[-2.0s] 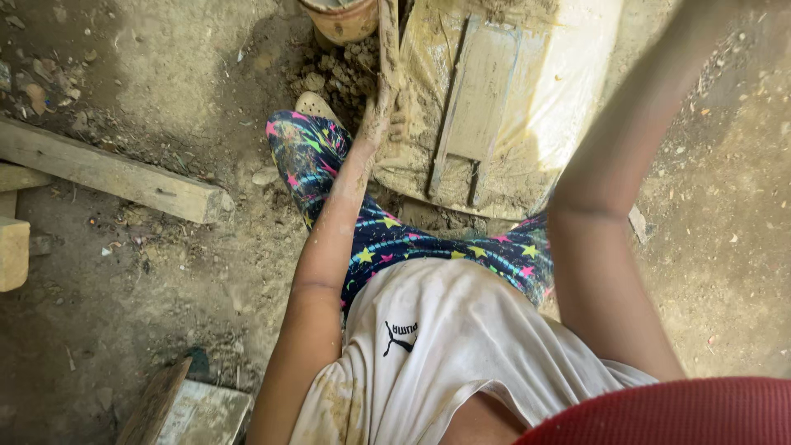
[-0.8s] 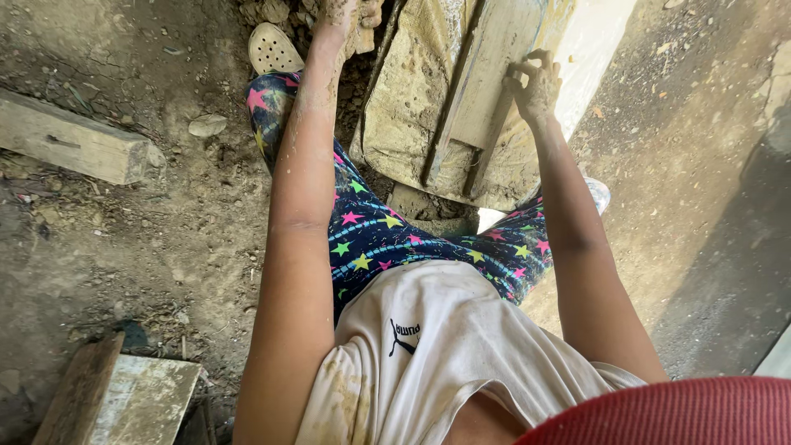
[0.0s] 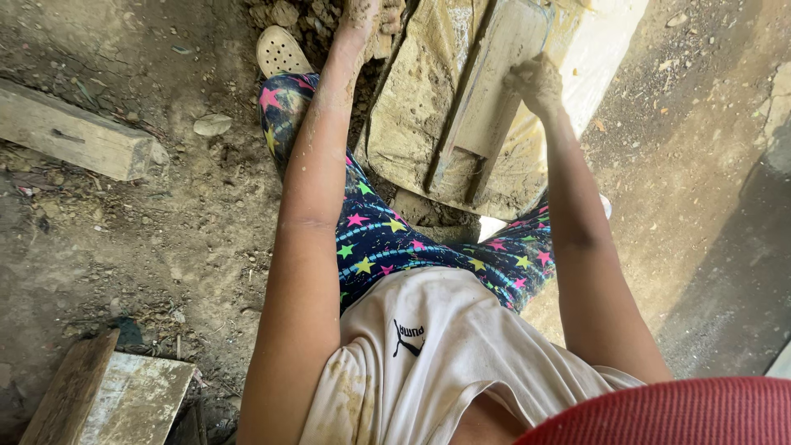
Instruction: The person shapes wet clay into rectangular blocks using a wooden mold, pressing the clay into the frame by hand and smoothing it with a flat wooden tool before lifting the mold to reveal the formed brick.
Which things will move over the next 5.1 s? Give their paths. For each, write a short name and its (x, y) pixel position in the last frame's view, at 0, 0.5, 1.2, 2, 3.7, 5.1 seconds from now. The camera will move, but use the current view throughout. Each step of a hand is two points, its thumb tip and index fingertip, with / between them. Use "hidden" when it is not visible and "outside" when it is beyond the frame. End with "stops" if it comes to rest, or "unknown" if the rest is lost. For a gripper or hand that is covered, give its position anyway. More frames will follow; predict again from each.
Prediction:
long wooden scraping stick: (379, 25) (382, 30) (379, 35) (374, 34) outside outside
left hand: outside/(388, 8) outside/(388, 11) outside/(384, 15) outside/(379, 13) outside outside
right hand: (511, 76)/(514, 73) (518, 84)/(516, 78) (494, 86)/(490, 82) (496, 107)/(494, 104) unknown

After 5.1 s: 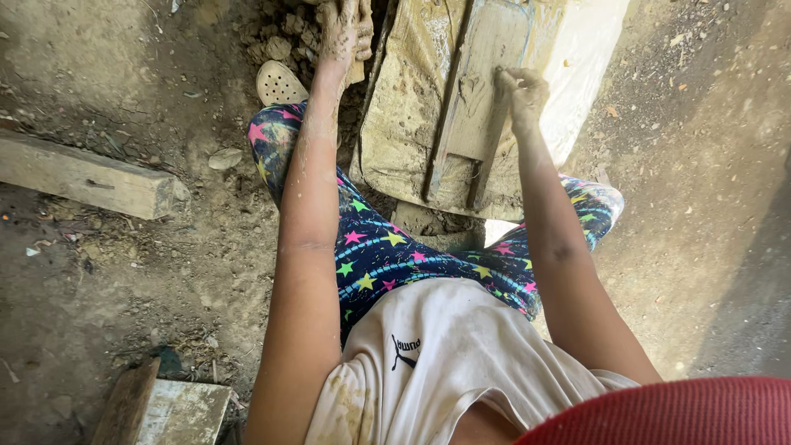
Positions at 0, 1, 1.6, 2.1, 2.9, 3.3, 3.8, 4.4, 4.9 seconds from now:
long wooden scraping stick: (351, 20) (503, 18) (456, 134) (465, 188) (540, 109) outside outside outside outside
short flat wooden smoothing board: hidden outside outside outside outside outside outside outside (531, 93)
left hand: (350, 13)/(357, 4) (409, 21)/outside (375, 121)/(368, 119) (388, 166)/(381, 164) (460, 173)/(449, 168) (353, 104)/(342, 99) outside outside (444, 52)/outside
right hand: (505, 73)/(507, 71) (541, 37)/(536, 55) (494, 147)/(499, 128) (499, 153)/(527, 139) (520, 23)/outside outside outside outside (510, 93)/(539, 63)

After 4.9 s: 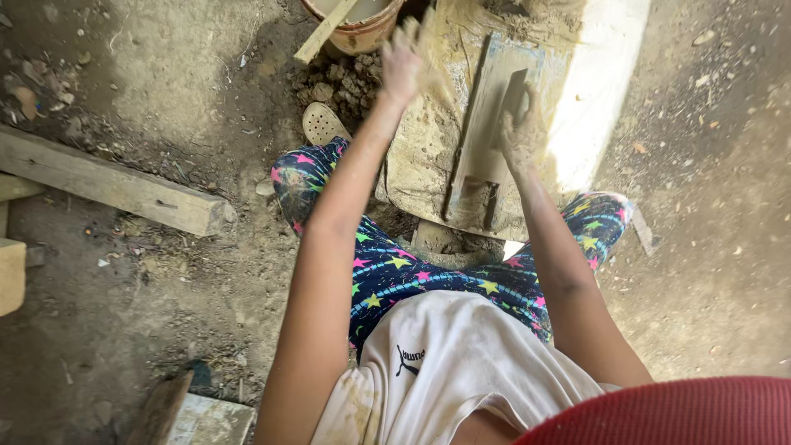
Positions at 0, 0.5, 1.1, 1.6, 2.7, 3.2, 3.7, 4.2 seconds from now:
wooden brick mold: (494, 130) (494, 130) (494, 130) (494, 130) (494, 130) (494, 130) (481, 155) (499, 165)
short flat wooden smoothing board: (513, 105) (524, 109) (514, 108) (506, 99) outside (375, 11) stops
left hand: (446, 82)/(427, 12) (504, 159)/(477, 101) (493, 162)/(463, 117) (495, 148)/(459, 104) (306, 80)/(293, 71) (330, 88)/(318, 73) (443, 149)/(436, 136) (440, 139)/(427, 123)
right hand: (506, 113)/(529, 86) (503, 103)/(515, 77) (496, 105)/(511, 83) (491, 94)/(509, 69) outside (397, 55)/(407, 44) (413, 194)/(440, 186) (409, 191)/(419, 176)

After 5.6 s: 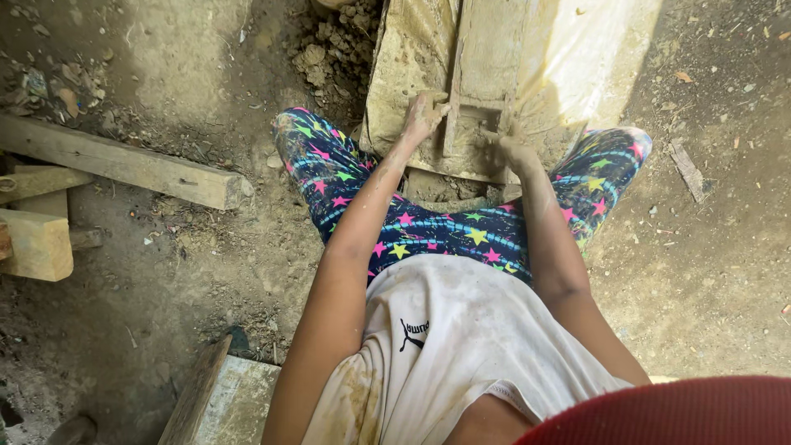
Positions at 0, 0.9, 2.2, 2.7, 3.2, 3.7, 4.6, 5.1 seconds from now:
long wooden scraping stick: hidden outside (485, 20) (467, 143) (464, 84) (461, 88) (542, 93) (588, 79)
left hand: (451, 107)/(442, 93) outside (408, 50)/(418, 21) (401, 159)/(416, 143) (406, 100)/(393, 107) (388, 111)/(401, 96) (469, 158)/(467, 174) (507, 167)/(492, 175)
right hand: (491, 136)/(498, 120) (479, 116)/(486, 101) (523, 39)/(537, 43) (510, 152)/(519, 159) (519, 106)/(518, 102) (513, 97)/(517, 106) (504, 125)/(520, 107) (534, 77)/(567, 44)

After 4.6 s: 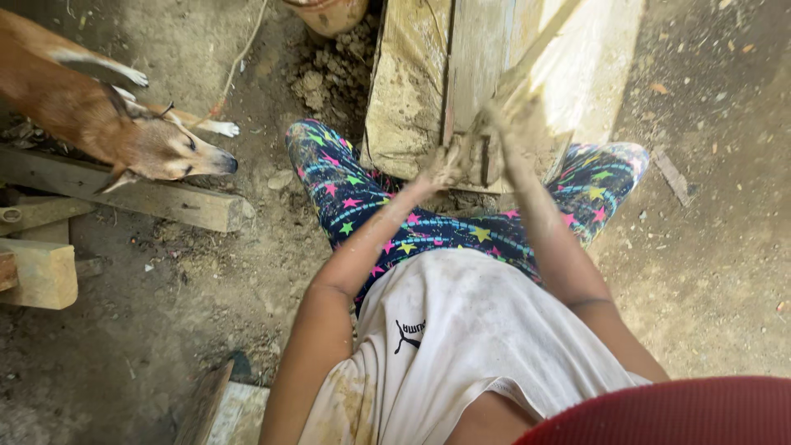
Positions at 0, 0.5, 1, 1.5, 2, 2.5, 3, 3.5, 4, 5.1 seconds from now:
wooden brick mold: (480, 68) (480, 68) (480, 68) (480, 68) (488, 60) (504, 58) (500, 72) stops
long wooden scraping stick: (525, 64) (560, 46) outside outside hidden hidden hidden hidden hidden hidden
left hand: (465, 148)/(465, 167) (501, 152)/(489, 163) (424, 114)/(426, 129) outside (439, 70)/(433, 64) (486, 98)/(471, 83) (468, 110)/(466, 100) (458, 107)/(445, 92) (441, 99)/(429, 94) (458, 112)/(449, 100)
right hand: (495, 110)/(509, 94) (518, 62)/(546, 33) outside (444, 123)/(461, 126) (440, 163)/(436, 146) (462, 132)/(468, 144) (491, 117)/(478, 132) (503, 116)/(505, 125) (507, 107)/(521, 115) (501, 135)/(510, 129)

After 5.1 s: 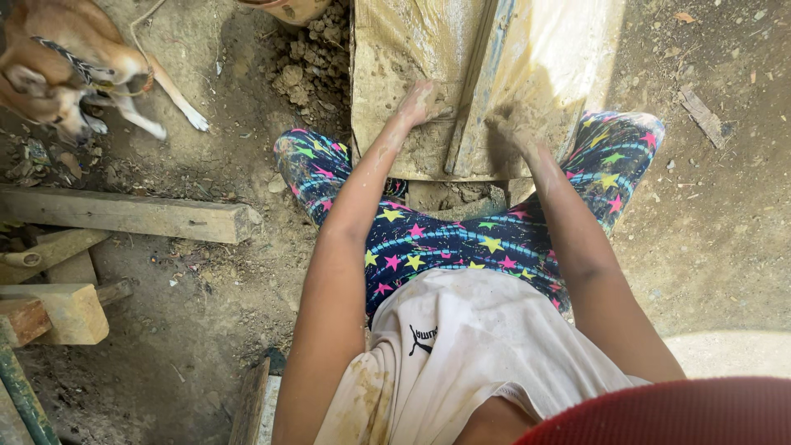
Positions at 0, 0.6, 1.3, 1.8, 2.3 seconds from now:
wooden brick mold: (481, 80) (481, 80) (481, 80) (481, 80) (492, 55)
left hand: (444, 100)/(433, 88) (463, 6)/(462, 2) (465, 73)/(450, 76) (452, 99)/(436, 112) (489, 143)/(455, 108)
right hand: (491, 121)/(501, 112) (518, 19)/(532, 22) (512, 95)/(530, 108) (491, 129)/(500, 122) (499, 90)/(493, 90)

